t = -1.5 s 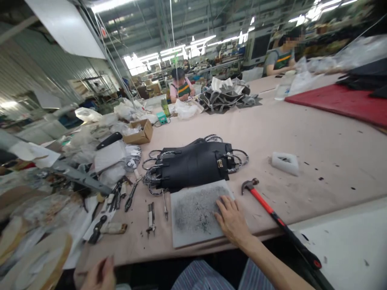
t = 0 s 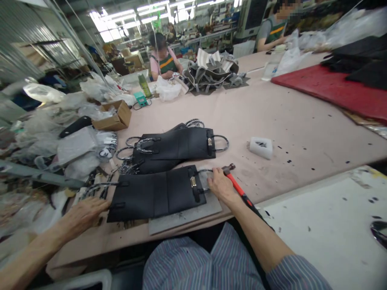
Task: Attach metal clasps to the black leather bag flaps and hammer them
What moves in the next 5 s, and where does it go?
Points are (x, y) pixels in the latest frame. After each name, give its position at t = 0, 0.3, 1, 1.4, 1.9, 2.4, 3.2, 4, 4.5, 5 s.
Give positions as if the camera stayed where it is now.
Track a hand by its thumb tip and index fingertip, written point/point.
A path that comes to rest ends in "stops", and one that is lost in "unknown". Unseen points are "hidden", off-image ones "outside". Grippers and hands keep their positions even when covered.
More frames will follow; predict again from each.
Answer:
black leather bag panel with handles: (158, 194) (152, 182) (168, 174) stops
flat metal punch with wide pronged head: (124, 214) (124, 214) (124, 214) (123, 209) (119, 212) (130, 206) (137, 208) (143, 211) (145, 208) (149, 206)
right hand: (210, 178)/(211, 171) (213, 194)/(213, 196) (191, 223)/(192, 237) (200, 217)/(205, 231) (185, 218)/(182, 206) (178, 207)/(176, 196) (175, 209)/(176, 195) (176, 210)/(176, 195) (176, 209)/(176, 195) (186, 201)/(185, 188)

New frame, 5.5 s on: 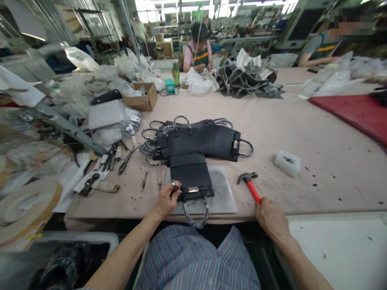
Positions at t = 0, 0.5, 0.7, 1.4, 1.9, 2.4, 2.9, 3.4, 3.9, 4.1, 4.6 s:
red-handled claw hammer: (257, 198) (242, 202) (245, 207) (256, 192) (222, 161) (232, 177) (255, 191) (259, 193) stops
flat metal punch with wide pronged head: (175, 186) (174, 186) (177, 185) (176, 184) (177, 185) (178, 187) (175, 187) (171, 183) (166, 179) (175, 178) (196, 185)
left hand: (178, 191)/(180, 189) (178, 191)/(180, 187) (178, 191)/(180, 188) (178, 191)/(180, 189) (179, 192)/(181, 189) (179, 192)/(181, 188) (179, 191)/(179, 188) (177, 187)/(178, 185) (175, 184)/(174, 184) (186, 183)/(185, 181) (206, 187)/(205, 185)
right hand: (258, 203)/(260, 206) (238, 205)/(246, 203) (240, 213)/(247, 209) (251, 198)/(249, 204) (219, 184)/(220, 191) (235, 187)/(239, 196) (257, 197)/(260, 202) (209, 193)/(207, 181) (212, 194)/(208, 181) stops

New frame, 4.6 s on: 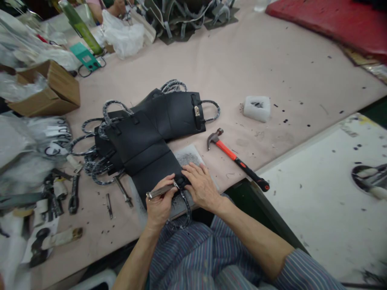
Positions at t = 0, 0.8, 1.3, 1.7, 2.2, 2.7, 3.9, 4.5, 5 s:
flat metal punch with wide pronged head: (161, 191) (167, 187) (168, 187) (166, 191) (168, 188) (172, 182) (177, 181) (149, 172) (93, 210)
left hand: (175, 187)/(173, 184) (177, 185)/(177, 182) (177, 185)/(176, 182) (176, 186)/(176, 183) (177, 184)/(177, 182) (177, 184)/(178, 180) (179, 185)/(181, 182) (160, 172)/(165, 173) (105, 214)/(104, 227)
right hand: (189, 185)/(180, 173) (188, 185)/(181, 172) (188, 185)/(181, 173) (189, 185)/(184, 172) (227, 169)/(227, 159) (238, 162)/(237, 163) (240, 168)/(246, 173) (186, 188)/(178, 175) (186, 188)/(178, 175)

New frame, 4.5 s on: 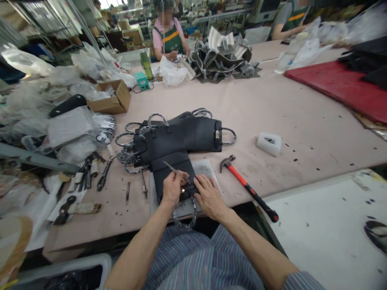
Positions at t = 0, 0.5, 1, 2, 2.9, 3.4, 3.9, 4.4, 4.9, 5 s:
flat metal punch with wide pronged head: (174, 169) (118, 191) (112, 199) stops
left hand: (182, 172)/(184, 175) (125, 197)/(120, 208) (141, 184)/(139, 189) (148, 185)/(144, 190) (163, 202)/(169, 202) (158, 206)/(167, 205) (159, 205)/(168, 202) (150, 190)/(145, 196) (147, 188)/(146, 189) (145, 191)/(144, 190)
right hand: (197, 194)/(192, 181) (197, 194)/(193, 181) (196, 194)/(193, 181) (196, 194)/(193, 181) (190, 190)/(188, 191) (195, 191)/(193, 196) (197, 193)/(188, 192) (197, 192)/(189, 188) stops

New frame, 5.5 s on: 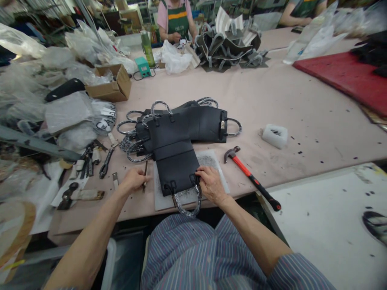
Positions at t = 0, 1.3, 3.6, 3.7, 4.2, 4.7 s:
red-handled claw hammer: (249, 175) (249, 175) hidden (244, 153) (279, 147) (215, 176)
long metal punch rod: (145, 174) (169, 182) (176, 176) (176, 177) (177, 177) (178, 180)
left hand: (151, 178)/(145, 179) (175, 182)/(176, 181) (179, 181)/(181, 180) stops

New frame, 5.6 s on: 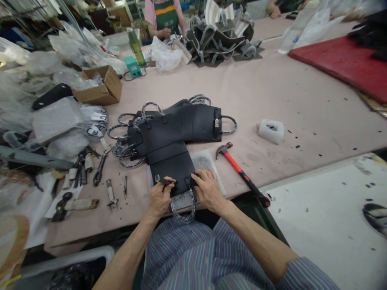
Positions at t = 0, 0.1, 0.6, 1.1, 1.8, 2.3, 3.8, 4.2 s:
red-handled claw hammer: (240, 172) (240, 172) (240, 172) (240, 172) (240, 172) (240, 172) (204, 177) (221, 175)
long metal punch rod: (164, 180) (162, 184) (158, 184) (150, 183) (161, 187) (161, 187) (171, 179) (172, 178)
left hand: (171, 185)/(174, 183) (169, 185)/(172, 183) (167, 187)/(169, 185) (161, 185)/(162, 183) (170, 187)/(170, 184) (170, 187)/(171, 184) (174, 186)/(176, 184) (174, 186)/(177, 183)
right hand: (196, 187)/(190, 177) (195, 188)/(189, 178) (194, 188)/(187, 179) (194, 189)/(187, 179) (194, 189)/(187, 179) (194, 189)/(187, 179) (210, 189)/(217, 196) (216, 196)/(220, 200)

